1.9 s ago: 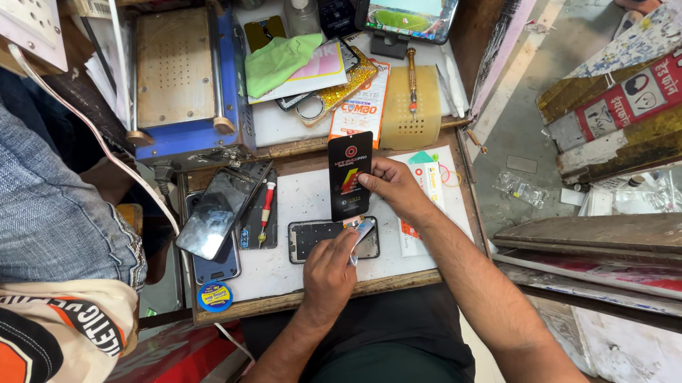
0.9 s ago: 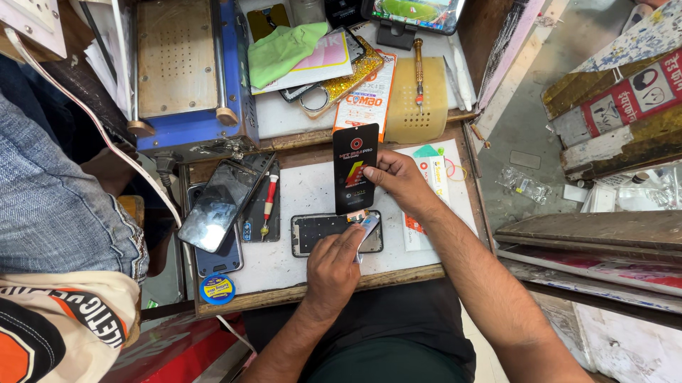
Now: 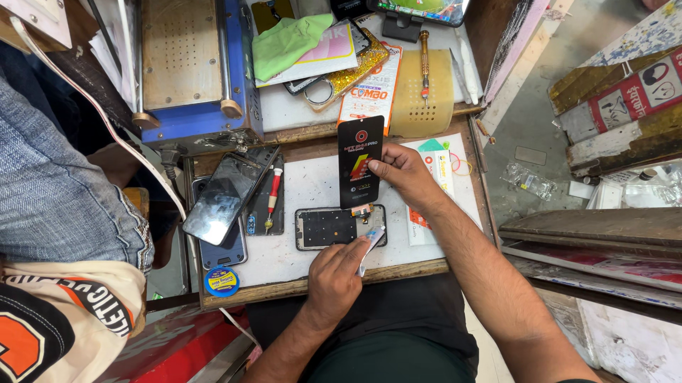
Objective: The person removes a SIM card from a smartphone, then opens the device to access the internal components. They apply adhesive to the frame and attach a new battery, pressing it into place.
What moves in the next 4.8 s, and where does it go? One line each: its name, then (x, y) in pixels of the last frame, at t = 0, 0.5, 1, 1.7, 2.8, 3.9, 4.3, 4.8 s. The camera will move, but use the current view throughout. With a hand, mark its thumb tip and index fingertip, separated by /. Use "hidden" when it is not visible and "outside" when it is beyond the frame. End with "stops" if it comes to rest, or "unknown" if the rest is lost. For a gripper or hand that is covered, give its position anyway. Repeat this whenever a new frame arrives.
replacement phone screen with black front and green back: (360, 162) (361, 161) (363, 161) (366, 165) (371, 198) (430, 220) (426, 217) (418, 218)
black and silver glue tube: (371, 242) (368, 257) (359, 254) (313, 174) stops
left hand: (349, 261)/(362, 238) (348, 271)/(363, 249) (346, 261)/(351, 241) (301, 196)/(287, 174) (376, 217)/(367, 213) (377, 220)/(384, 184) (374, 213)/(377, 192) (366, 228)/(370, 218)
right hand: (366, 160)/(357, 153) (366, 160)/(357, 153) (369, 158)/(360, 151) (372, 161)/(361, 154) (374, 194)/(364, 189) (410, 249)/(440, 181) (405, 246)/(433, 177) (397, 246)/(424, 180)

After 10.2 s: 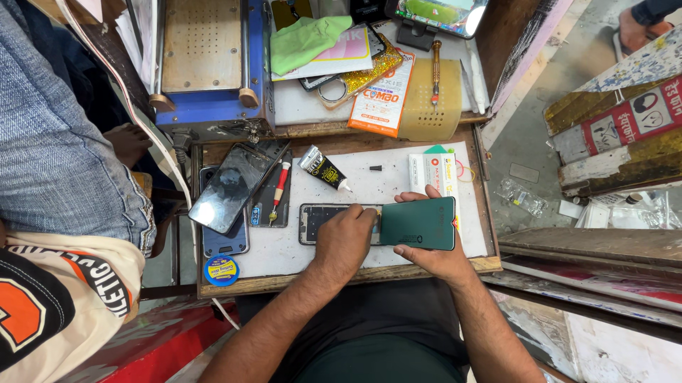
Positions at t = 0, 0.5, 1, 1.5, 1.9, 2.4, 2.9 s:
left hand: (366, 224)/(371, 214) (370, 229)/(371, 223) (369, 227)/(370, 220) (368, 224)/(369, 217) (365, 223)/(368, 209) (367, 233)/(375, 217) (375, 232)/(377, 228)

